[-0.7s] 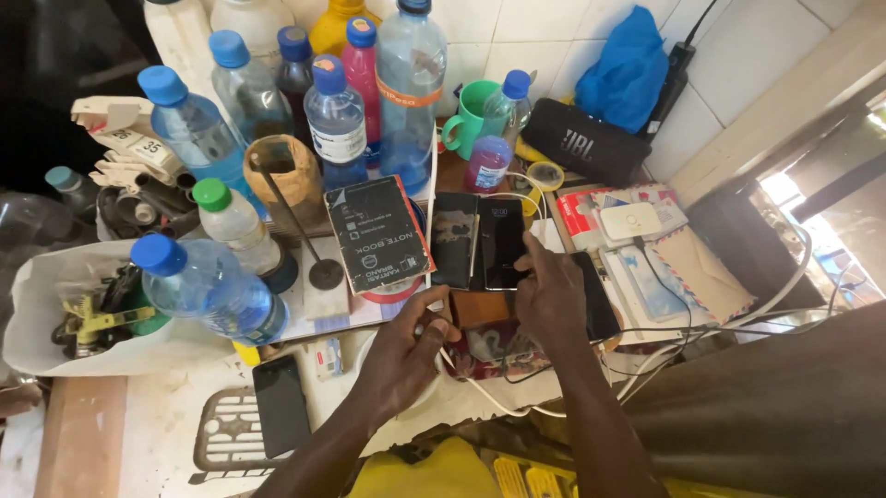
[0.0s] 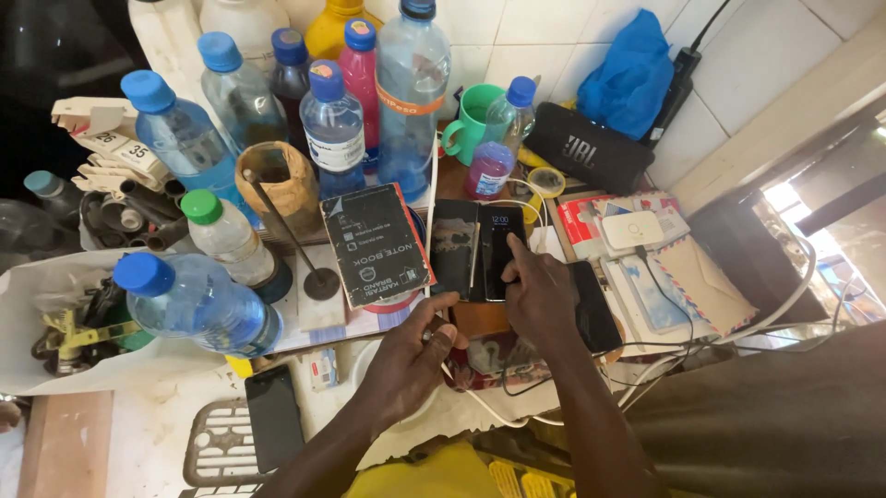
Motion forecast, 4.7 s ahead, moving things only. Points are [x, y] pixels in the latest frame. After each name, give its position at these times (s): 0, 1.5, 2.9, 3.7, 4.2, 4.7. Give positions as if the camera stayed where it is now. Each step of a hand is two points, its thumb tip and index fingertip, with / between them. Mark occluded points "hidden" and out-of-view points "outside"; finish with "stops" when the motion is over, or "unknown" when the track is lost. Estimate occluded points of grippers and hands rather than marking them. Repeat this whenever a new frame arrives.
small grey metal rod-shaped part: [435, 339] [435, 337] [457, 310] [455, 309] stops
left hand: [451, 325]/[457, 296] [452, 327]/[465, 303] [472, 298]/[486, 285] [473, 301]/[486, 288] [476, 293]/[488, 278] [477, 294]/[486, 267]
right hand: [519, 277]/[512, 236] [533, 288]/[539, 241] [522, 277]/[559, 245] [523, 251]/[520, 198] [528, 261]/[524, 213] [528, 267]/[526, 214]

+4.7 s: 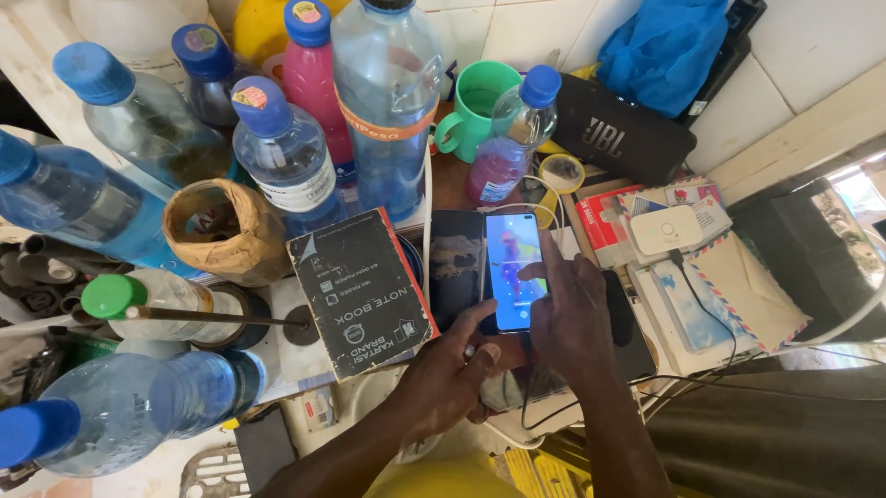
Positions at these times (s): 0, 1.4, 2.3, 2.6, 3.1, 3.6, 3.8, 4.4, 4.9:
small grey metal rod-shaped part: [469, 353] [475, 350] [456, 387] [412, 412] [373, 436] [360, 458] [371, 465] [374, 460] [383, 443]
left hand: [492, 345]/[499, 301] [499, 343]/[504, 299] [486, 366]/[488, 377] [426, 418]/[441, 375] [369, 459]/[395, 437] [375, 469]/[389, 442] [391, 472]/[395, 441] [389, 467]/[396, 445] [407, 454]/[403, 450]
right hand: [549, 297]/[544, 232] [582, 306]/[592, 251] [475, 448]/[453, 392] [435, 446]/[411, 393] [396, 468]/[390, 443] [520, 397]/[503, 372] [555, 373]/[546, 329] [552, 363]/[556, 301] [438, 474]/[421, 454]

